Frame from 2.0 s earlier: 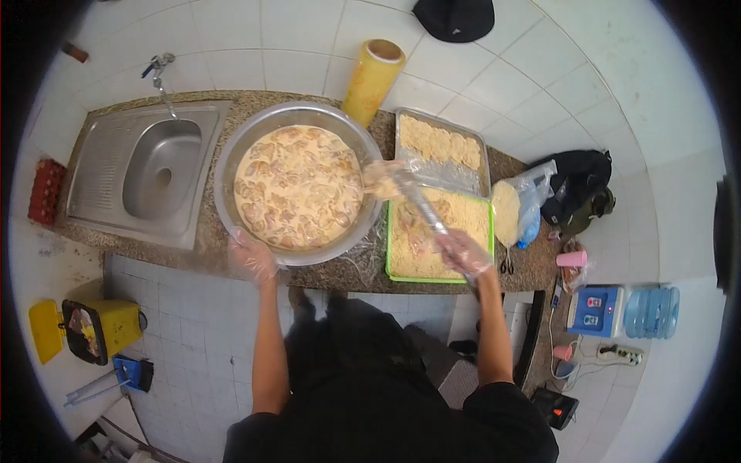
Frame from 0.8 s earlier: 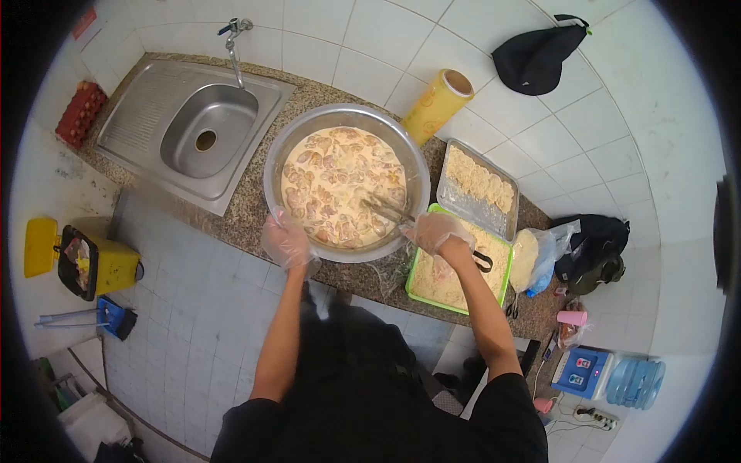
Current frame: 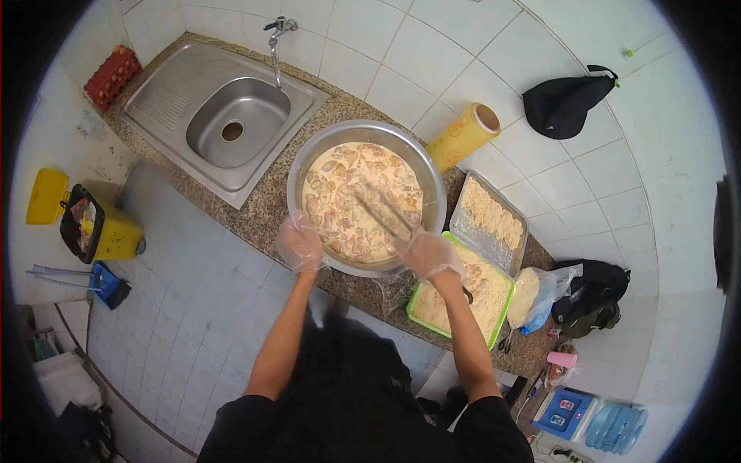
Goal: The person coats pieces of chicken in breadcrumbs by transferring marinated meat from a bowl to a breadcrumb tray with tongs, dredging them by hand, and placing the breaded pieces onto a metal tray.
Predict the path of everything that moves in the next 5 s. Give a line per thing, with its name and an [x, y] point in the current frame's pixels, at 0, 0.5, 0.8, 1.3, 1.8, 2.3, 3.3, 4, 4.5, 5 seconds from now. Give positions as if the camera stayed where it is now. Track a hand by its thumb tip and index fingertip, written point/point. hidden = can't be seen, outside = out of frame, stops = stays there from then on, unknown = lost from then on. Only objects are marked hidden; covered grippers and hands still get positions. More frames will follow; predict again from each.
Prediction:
metal tongs: [403, 234] [409, 212] [387, 237] [490, 279] [519, 333] [415, 237] [420, 245] stops
chicken piece: hidden hidden [352, 203] [452, 219] [477, 292] [477, 292] [486, 305] stops
left hand: [300, 218]/[300, 221] [300, 216]/[300, 220] [301, 218]/[301, 223] [286, 226]/[295, 223] [334, 284]/[338, 303] [397, 303]/[407, 324] [466, 324]/[465, 311] [472, 329]/[466, 327] [490, 292]/[488, 288] [479, 295]/[477, 291]
right hand: [402, 243]/[416, 246] [413, 226]/[415, 231] [383, 247]/[400, 254] [493, 290]/[489, 305] [521, 344]/[527, 344] [432, 254]/[444, 236] [491, 308]/[497, 295] [479, 319]/[487, 314] [484, 306]/[483, 306] [482, 311]/[487, 305]

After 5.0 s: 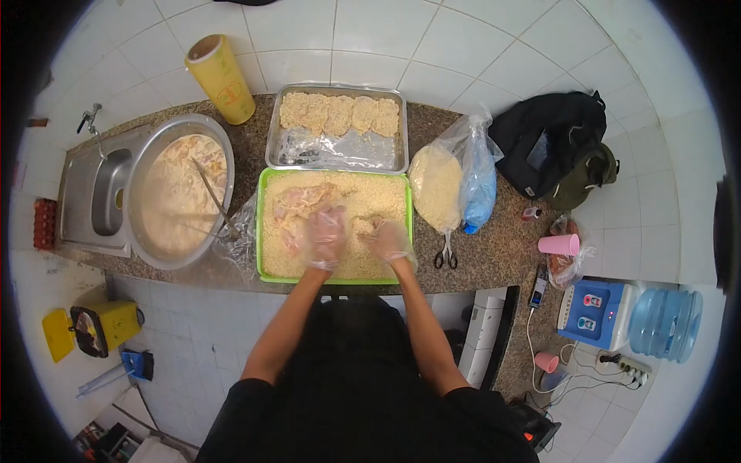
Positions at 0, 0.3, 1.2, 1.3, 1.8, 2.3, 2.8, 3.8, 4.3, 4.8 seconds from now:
chicken piece: [369, 228] [363, 231] [368, 236] [370, 233] [365, 227] [366, 233] [370, 236] [368, 222] [378, 165] [380, 148]
left hand: [339, 217]/[336, 214] [342, 267]/[333, 268] [351, 273]/[347, 257] [355, 268]/[349, 253] [346, 268]/[343, 260] [362, 272]/[352, 268] [361, 262]/[356, 251] [309, 258]/[304, 261] [329, 253]/[319, 263] [356, 263]/[349, 264]
right hand: [360, 234]/[372, 223] [354, 239]/[370, 221] [355, 227]/[362, 231] [356, 221]/[362, 226] [358, 233]/[374, 230] [372, 254]/[386, 244] [365, 224]/[368, 225] [358, 242]/[366, 227] [373, 170]/[376, 151] [370, 246]/[381, 221]

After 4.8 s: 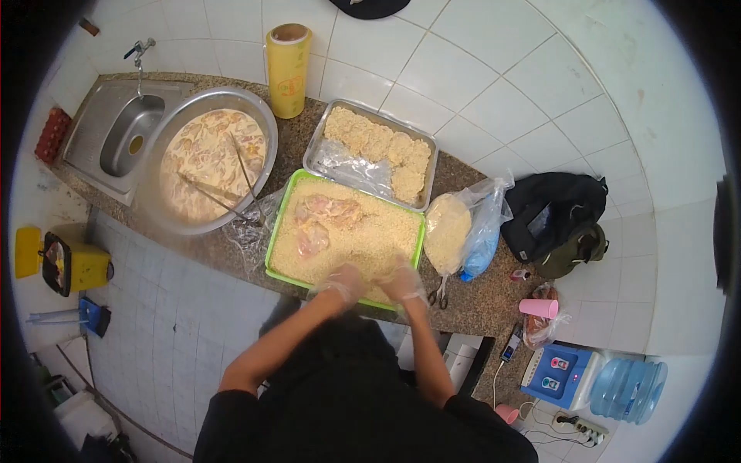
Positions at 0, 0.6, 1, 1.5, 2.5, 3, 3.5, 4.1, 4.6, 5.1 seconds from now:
chicken piece: hidden [372, 226] [368, 237] [380, 241] [380, 238] [379, 242] [384, 239] hidden hidden [392, 243]
left hand: [361, 282]/[354, 281] [353, 264]/[348, 258] [354, 278]/[347, 276] [362, 268]/[363, 255] [354, 273]/[343, 274] [360, 260]/[359, 248] [370, 219]/[372, 212] [395, 229]/[399, 227] [412, 231]/[414, 227] [383, 222]/[384, 217]
right hand: [379, 269]/[394, 249] [367, 234]/[379, 228] [368, 253]/[384, 233] [380, 252]/[391, 234] [369, 248]/[395, 229] [378, 254]/[388, 238] [381, 233]/[379, 234] [399, 271]/[395, 271] [407, 271]/[403, 270] [392, 240]/[401, 232]

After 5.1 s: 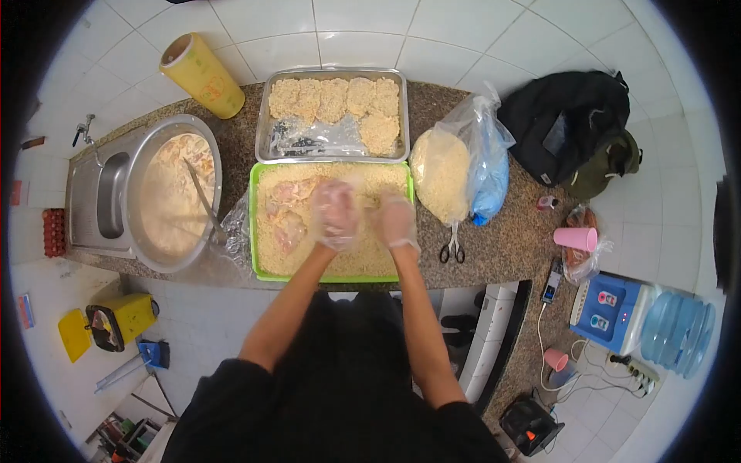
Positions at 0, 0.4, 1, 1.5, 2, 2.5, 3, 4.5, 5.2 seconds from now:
chicken piece: [374, 210] [350, 212] [346, 134] stops
chicken piece: [308, 193] [308, 193] [308, 193] [308, 193] [322, 204] [338, 197] [339, 210] [338, 221] [354, 212]
left hand: [348, 193]/[347, 188] [309, 239]/[309, 236] [311, 264]/[314, 257] [334, 268]/[335, 257] [326, 236]/[323, 228] [343, 258]/[336, 244] [351, 254]/[349, 250] [347, 263]/[342, 257] [352, 265]/[349, 254]
right hand: [372, 206]/[381, 194] [347, 225]/[357, 208] [348, 147]/[351, 144] [364, 145]/[365, 143] [333, 218]/[345, 197] [328, 201]/[353, 206] [350, 237]/[359, 216] [343, 240]/[350, 212] [342, 211]/[349, 213]

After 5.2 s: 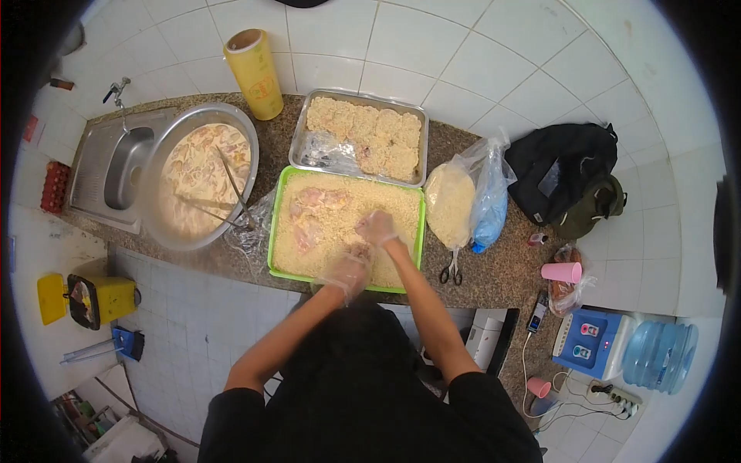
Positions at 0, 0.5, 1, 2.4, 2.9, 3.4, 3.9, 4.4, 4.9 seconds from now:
chicken piece: [369, 227] [371, 223] [364, 223] [392, 216] [393, 222] [370, 216] [375, 222] [378, 226] [377, 228]
left hand: [365, 272]/[363, 262] [367, 265]/[364, 263] [363, 273]/[357, 269] [411, 216]/[411, 214] [379, 189]/[382, 186] [339, 252]/[338, 253] [355, 259]/[353, 247] [368, 235]/[366, 226] [347, 264]/[345, 261]
right hand: [359, 224]/[364, 227] [357, 234]/[369, 225] [371, 248]/[383, 223] [418, 246]/[418, 245] [399, 223]/[401, 224] [366, 231]/[381, 220] [379, 227]/[383, 214] [369, 218]/[373, 218] [361, 231]/[372, 219]

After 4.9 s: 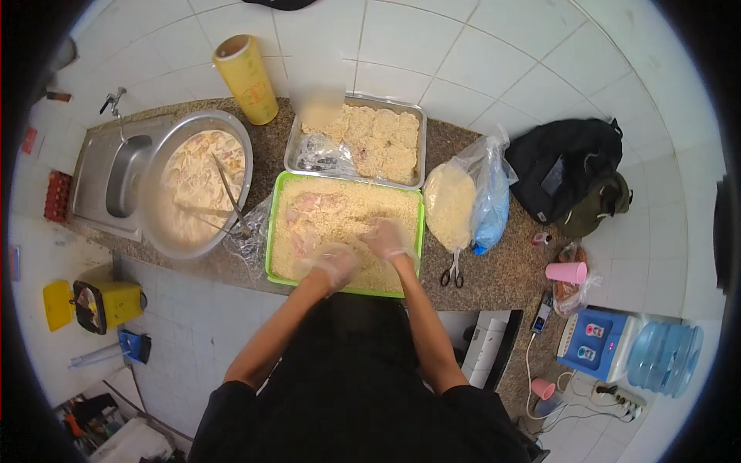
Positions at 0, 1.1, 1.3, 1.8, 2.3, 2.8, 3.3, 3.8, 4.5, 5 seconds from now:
chicken piece: [375, 231] [342, 154] stops
chicken piece: [304, 241] [304, 241] [304, 241] [310, 244] [358, 224] [362, 230] [362, 230] [362, 230] [378, 227] [370, 222]
left hand: [344, 269]/[343, 266] [312, 260]/[312, 251] [352, 267]/[350, 263] [296, 257]/[291, 253] [317, 270]/[310, 260] [322, 272]/[319, 271] [363, 270]/[360, 268] [339, 266]/[349, 254] [367, 224]/[368, 215] [305, 209]/[307, 202]
right hand: [358, 236]/[370, 223] [342, 204]/[350, 195] [355, 264]/[368, 244] [311, 240]/[337, 233] [343, 230]/[359, 229] [353, 221]/[368, 220] [365, 268]/[384, 258] [371, 225]/[377, 218] [384, 217]/[390, 217] [360, 233]/[371, 220]

